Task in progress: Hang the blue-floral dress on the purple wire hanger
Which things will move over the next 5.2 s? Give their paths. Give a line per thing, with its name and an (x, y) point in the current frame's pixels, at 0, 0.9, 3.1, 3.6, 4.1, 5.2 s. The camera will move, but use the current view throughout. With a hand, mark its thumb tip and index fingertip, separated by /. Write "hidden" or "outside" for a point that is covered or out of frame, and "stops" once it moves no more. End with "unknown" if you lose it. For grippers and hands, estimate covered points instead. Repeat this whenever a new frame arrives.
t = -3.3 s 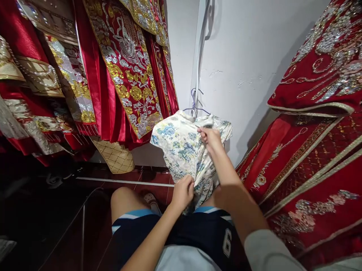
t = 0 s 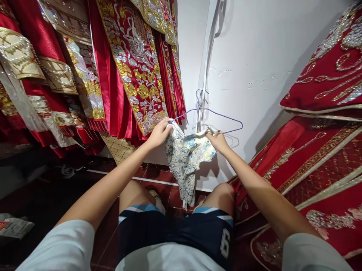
blue-floral dress: (187, 160) (199, 155) (189, 157) (189, 157) (192, 156) (190, 159)
purple wire hanger: (204, 120) (203, 114) (189, 115) (201, 120) stops
left hand: (173, 127)/(172, 128) (171, 115)/(170, 114) (178, 163)/(172, 155) (191, 173)/(185, 162) (193, 177)/(188, 165) (180, 172)/(171, 163)
right hand: (207, 134)/(207, 136) (229, 128)/(227, 128) (234, 127)/(230, 131) (211, 166)/(209, 169) (196, 164)/(199, 173) (200, 168)/(200, 171)

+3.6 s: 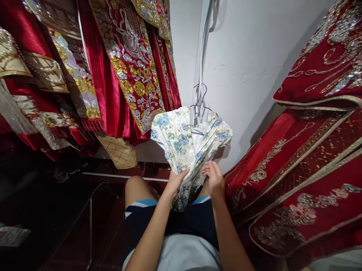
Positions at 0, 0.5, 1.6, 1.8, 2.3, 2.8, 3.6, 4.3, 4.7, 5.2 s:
blue-floral dress: (188, 154) (192, 152) (190, 155) (191, 152) (197, 150) (197, 156) (191, 155) (193, 187) (186, 189) (190, 171)
left hand: (191, 168)/(185, 159) (194, 172)/(188, 161) (181, 168)/(172, 160) (192, 168)/(191, 162) (201, 167)/(203, 168) (197, 125)/(201, 118) (157, 133)/(163, 137) (199, 157)/(201, 159) (189, 160)/(193, 161) (160, 168)/(158, 173)
right hand: (211, 160)/(209, 164) (197, 160)/(199, 168) (201, 163)/(200, 166) (198, 164)/(199, 167) (202, 127)/(203, 130) (206, 120)/(207, 123) (198, 156)/(200, 161) (203, 155)/(190, 159) (189, 171)/(185, 165) (204, 140)/(206, 137)

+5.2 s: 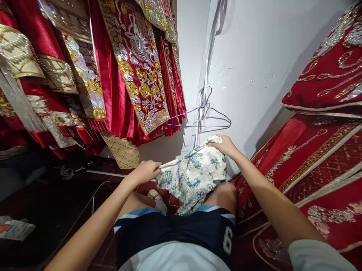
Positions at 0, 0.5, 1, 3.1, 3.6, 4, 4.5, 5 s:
blue-floral dress: (192, 175) (185, 166) (186, 164) (172, 157) (186, 158) (193, 159) (190, 157) (190, 157)
purple wire hanger: (201, 117) (201, 117) (217, 122) hidden hidden (205, 119) stops
left hand: (161, 170)/(159, 174) (156, 148)/(161, 149) (183, 120)/(185, 119) unknown
right hand: (208, 143)/(210, 140) (208, 137)/(210, 140) (208, 147)/(209, 142) (204, 192)/(202, 163) (213, 175)/(204, 175) (206, 168)/(206, 171) (203, 165)/(203, 173) (201, 166)/(201, 171)

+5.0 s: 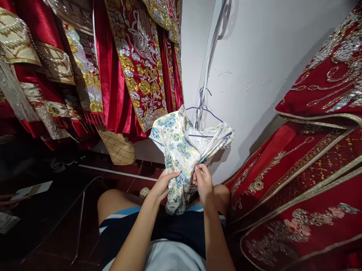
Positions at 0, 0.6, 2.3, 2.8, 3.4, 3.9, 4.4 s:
blue-floral dress: (184, 157) (189, 157) (187, 157) (200, 164) (184, 194) (190, 171) (191, 166)
left hand: (182, 172)/(182, 164) (185, 171)/(184, 167) (152, 114)/(153, 116) unknown
right hand: (195, 165)/(195, 171) (195, 170)/(196, 175) (193, 148)/(196, 152) (216, 172)/(220, 178) (187, 183)/(179, 171) (205, 132)/(200, 126) (213, 135)/(217, 138)

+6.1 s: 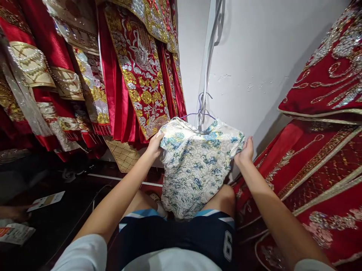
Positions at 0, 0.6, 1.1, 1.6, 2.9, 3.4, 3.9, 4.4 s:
blue-floral dress: (197, 164) (203, 155) (152, 196) (194, 166) (191, 161) (199, 158) (196, 158) (197, 165)
purple wire hanger: (201, 122) (181, 127) (196, 128) (209, 128) (205, 122) stops
left hand: (166, 132)/(165, 130) (172, 135)/(175, 136) unknown
right hand: (243, 131)/(233, 130) (230, 110)/(220, 115) (200, 159)/(195, 165) (244, 144)/(242, 147) (200, 168)/(200, 176) (198, 172)/(197, 177) (206, 124)/(205, 127) (209, 130)/(207, 135)

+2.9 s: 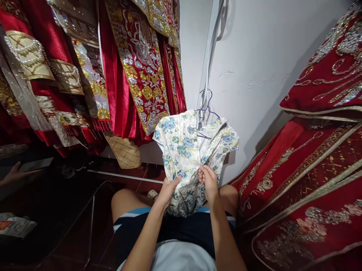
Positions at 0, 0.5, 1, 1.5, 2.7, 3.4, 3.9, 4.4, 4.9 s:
blue-floral dress: (191, 158) (200, 155) (197, 155) (197, 161) (200, 167) (194, 192) (187, 175) (195, 163) (190, 165)
purple wire hanger: (206, 120) (206, 120) (206, 120) (206, 120) (206, 120) (206, 120) (206, 120) (206, 120) (218, 121)
left hand: (182, 176)/(179, 170) (197, 174)/(198, 175) (200, 181)/(203, 181) (204, 129)/(206, 124) (172, 150)/(172, 152) (198, 165)/(201, 168) (174, 163)/(173, 169) (170, 138)/(175, 139) (185, 123)/(192, 121)
right hand: (200, 165)/(200, 173) (199, 168)/(197, 173) (207, 121)/(206, 124) (210, 127)/(208, 132) (211, 170)/(213, 177) (200, 170)/(197, 165) (205, 136)/(204, 138) (223, 136)/(226, 141) (221, 140)/(221, 133)

